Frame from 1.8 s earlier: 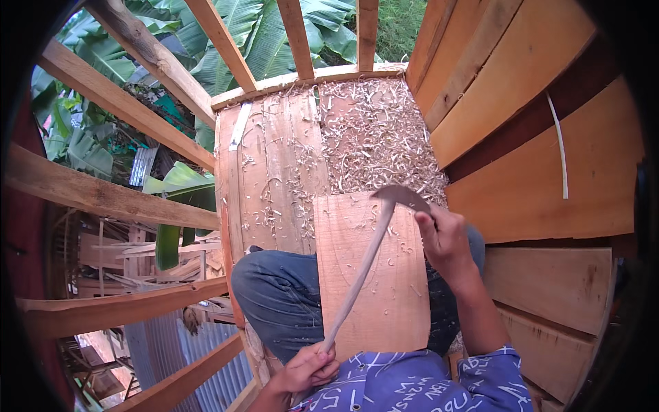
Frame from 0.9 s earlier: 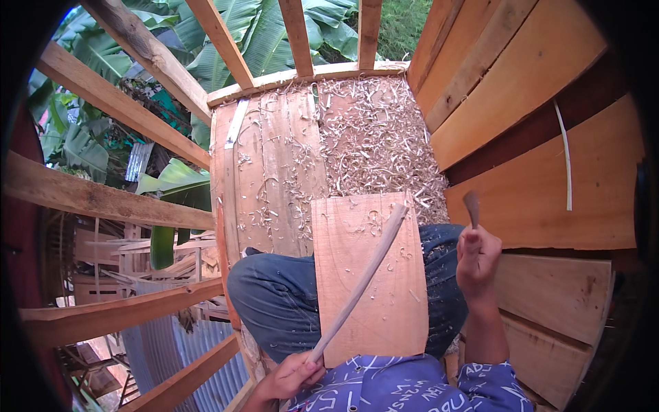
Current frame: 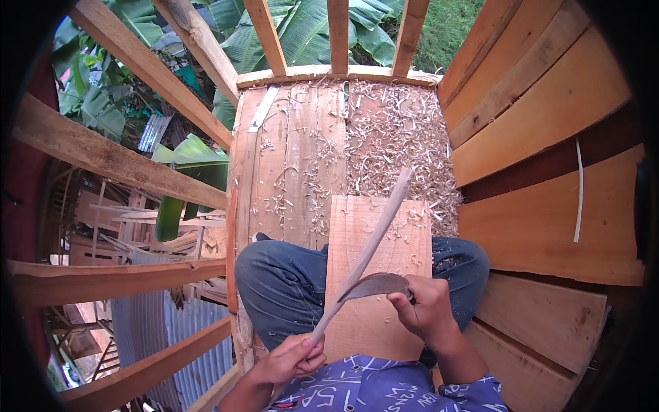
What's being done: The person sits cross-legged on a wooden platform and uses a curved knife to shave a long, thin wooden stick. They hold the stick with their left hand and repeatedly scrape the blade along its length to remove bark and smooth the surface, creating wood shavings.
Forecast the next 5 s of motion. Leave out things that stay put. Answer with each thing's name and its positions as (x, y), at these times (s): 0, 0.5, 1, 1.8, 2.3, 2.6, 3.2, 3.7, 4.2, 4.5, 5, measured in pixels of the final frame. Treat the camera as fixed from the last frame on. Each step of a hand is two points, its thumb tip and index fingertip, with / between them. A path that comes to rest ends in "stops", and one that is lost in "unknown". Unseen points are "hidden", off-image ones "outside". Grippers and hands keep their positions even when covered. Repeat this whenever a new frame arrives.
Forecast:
long thin wooden stick: (367, 256) (380, 270) (373, 268) (380, 269) (381, 261) (393, 272) (376, 246) (396, 274) (381, 245) (392, 262) (384, 245)
curved knife: (383, 284) (421, 234) (389, 271) (392, 275) (375, 306) (431, 236) (373, 303) (458, 213) (377, 291) (440, 220) (373, 300)
left hand: (307, 337)/(308, 357) (322, 349)/(321, 366) (315, 348)/(315, 367) (328, 355)/(328, 366) (335, 350)/(334, 355) (345, 354)/(341, 360) (341, 339)/(337, 321) (352, 352)/(342, 351) (345, 337)/(336, 334) (351, 345)/(341, 345) (346, 336)/(343, 347)
right hand: (386, 289)/(407, 295) (422, 245)/(443, 257) (388, 284)/(415, 288) (396, 280)/(421, 283) (375, 319)/(408, 312) (427, 250)/(443, 262) (375, 314)/(411, 309) (454, 231)/(461, 248) (380, 303)/(416, 299) (437, 236)/(452, 253) (376, 311)/(412, 305)

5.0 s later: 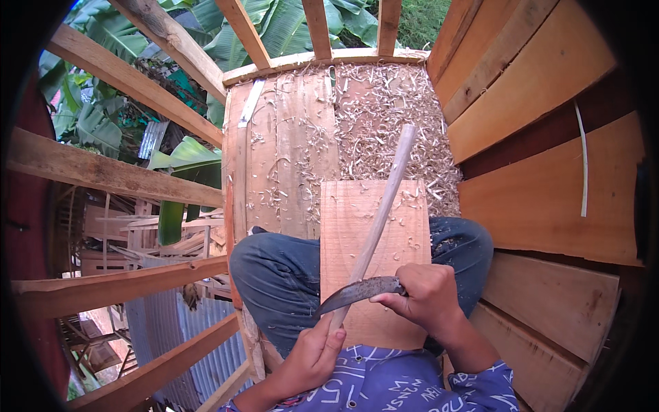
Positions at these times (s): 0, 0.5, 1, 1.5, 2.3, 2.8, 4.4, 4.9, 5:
long thin wooden stick: (377, 229) (380, 236) (369, 234) (395, 247) (385, 235) (371, 229) (378, 244) (396, 248) (401, 246)
curved knife: (369, 287) (369, 296) (426, 239) (447, 215) (383, 292) (380, 303) (471, 217) (414, 250) (415, 250)
left hand: (341, 326)/(339, 338) (340, 333)/(338, 347) (321, 329)/(324, 350) (332, 335)/(333, 359) (331, 325)/(336, 347) (324, 325)/(329, 347) (329, 333)/(331, 351) (349, 338)/(345, 349) (350, 335)/(346, 348)
right hand: (372, 299)/(411, 292) (371, 309)/(409, 302) (422, 254)/(441, 261) (435, 237)/(453, 248) (386, 308)/(422, 302) (385, 316)/(421, 308) (456, 237)/(466, 252) (409, 265)/(440, 267) (410, 263)/(439, 267)

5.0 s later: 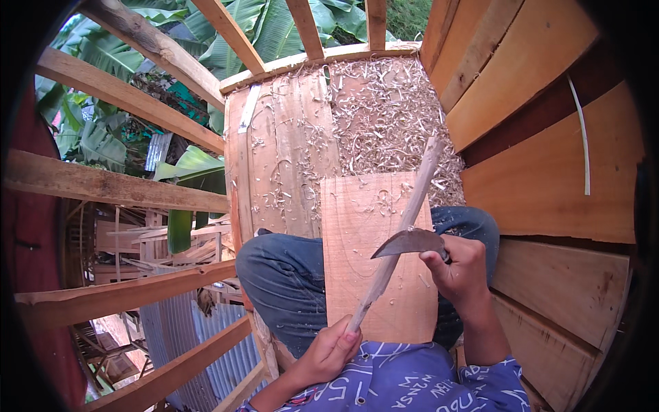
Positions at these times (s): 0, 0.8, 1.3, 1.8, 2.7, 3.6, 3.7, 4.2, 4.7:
long thin wooden stick: (402, 238) (413, 257) (406, 256) (398, 244) (415, 255) (378, 236) (387, 238) (409, 259) (387, 239)
curved knife: (416, 241) (479, 183) (495, 187) (437, 260) (474, 187) (418, 259) (391, 288) (488, 165) (385, 293)
left hand: (355, 330)/(353, 344) (358, 341)/(354, 348) (357, 343)/(349, 351) (353, 332)/(361, 339) (361, 340)/(364, 352) (341, 330)/(346, 339) (347, 334)/(350, 342) (363, 345)/(360, 350) (356, 329)/(359, 331)
right hand: (411, 255)/(443, 257) (473, 203)/(481, 221) (483, 209)/(486, 231) (430, 270)/(441, 270) (468, 206)/(484, 226) (413, 271)/(441, 273) (391, 301)/(426, 293) (484, 184)/(492, 210) (388, 297)/(427, 285)

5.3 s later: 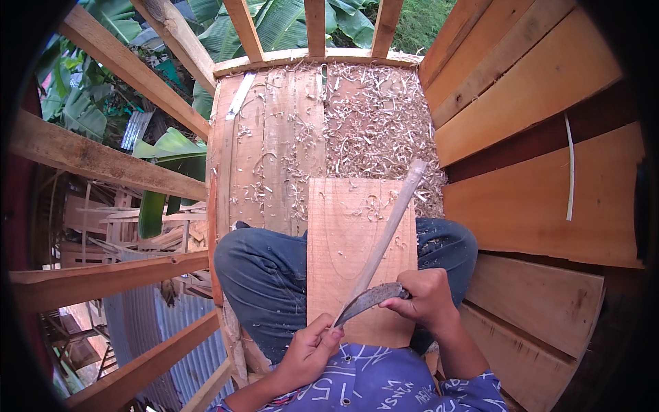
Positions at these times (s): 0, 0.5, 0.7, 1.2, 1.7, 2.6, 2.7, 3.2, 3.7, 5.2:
long thin wooden stick: (381, 247) (372, 250) (378, 251) (378, 247) (397, 255) (385, 254) (386, 254) (390, 265) (372, 240) (392, 260)
curved knife: (375, 295) (389, 283) (374, 295) (431, 259) (407, 262) (381, 291) (385, 287) (419, 244) (362, 306) (414, 258)
left hand: (340, 331)/(342, 336) (339, 329)/(333, 329) (341, 332)/(330, 331) (331, 327)/(340, 325) (343, 332)/(352, 328) (345, 338)/(339, 332) (345, 338)/(340, 333) (352, 340)/(345, 335) (338, 328)/(330, 323) (352, 339)/(343, 332)
right hand: (376, 305)/(410, 295) (385, 296)/(411, 295) (374, 306)/(412, 297) (425, 268)/(438, 271) (400, 277)/(429, 281) (378, 303)/(418, 298) (382, 299)/(422, 292) (416, 256)/(442, 263) (361, 318)/(399, 310) (411, 266)/(442, 273)

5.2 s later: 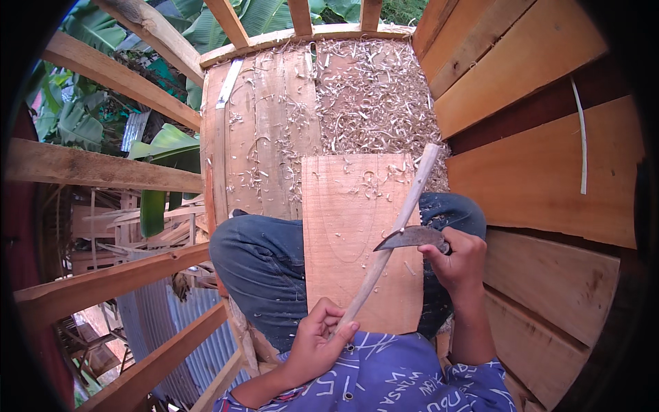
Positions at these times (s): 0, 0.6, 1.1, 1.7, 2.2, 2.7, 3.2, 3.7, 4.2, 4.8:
long thin wooden stick: (393, 239) (382, 240) (382, 249) (380, 253) (377, 248) (382, 244) (348, 203) (370, 225) (370, 232) (371, 247)
curved knife: (417, 236) (445, 194) (419, 211) (455, 181) (385, 250) (408, 213) (403, 229) (415, 194) (415, 216) (495, 152)
left hand: (355, 326)/(344, 319) (347, 328)/(334, 322) (344, 326)/(333, 324) (336, 323)/(325, 319) (333, 321)/(321, 317) (337, 320)/(325, 315) (322, 300)/(312, 299) (328, 314)/(315, 313) (326, 319)/(314, 319) (328, 325)/(317, 324)
right hand: (414, 245)/(449, 251) (440, 211)/(465, 228) (419, 227)/(449, 240) (453, 197)/(468, 224) (416, 233)/(443, 244) (417, 224)/(436, 233) (405, 243)/(415, 252) (415, 215)/(447, 230) (420, 232)/(447, 239) (492, 170)/(491, 201)

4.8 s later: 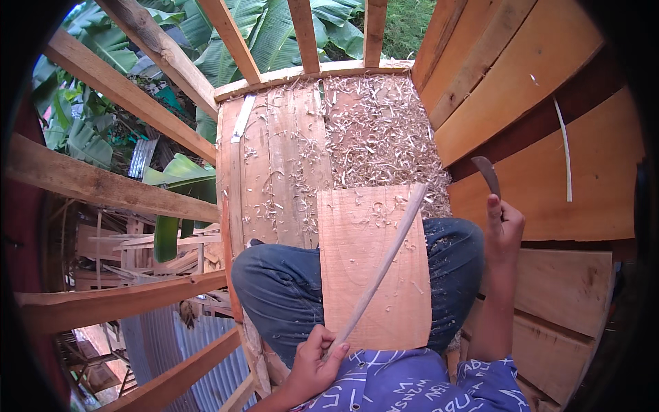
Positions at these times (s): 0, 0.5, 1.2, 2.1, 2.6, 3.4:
long thin wooden stick: (383, 270) (383, 245) (382, 231) (395, 241) (398, 229) (433, 226)
curved knife: (489, 176) (396, 265) (389, 273) (450, 200) (414, 248) (456, 219)
left hand: (346, 342)/(336, 342) (348, 333)/(337, 333) (350, 329)/(338, 326) (361, 332)/(345, 329) (365, 325)/(350, 322) (365, 333)/(364, 339)
right hand: (486, 193)/(488, 220) (397, 274)/(438, 267) (390, 283)/(427, 276) (446, 217)/(466, 236) (417, 255)/(446, 258) (414, 245)/(405, 253)

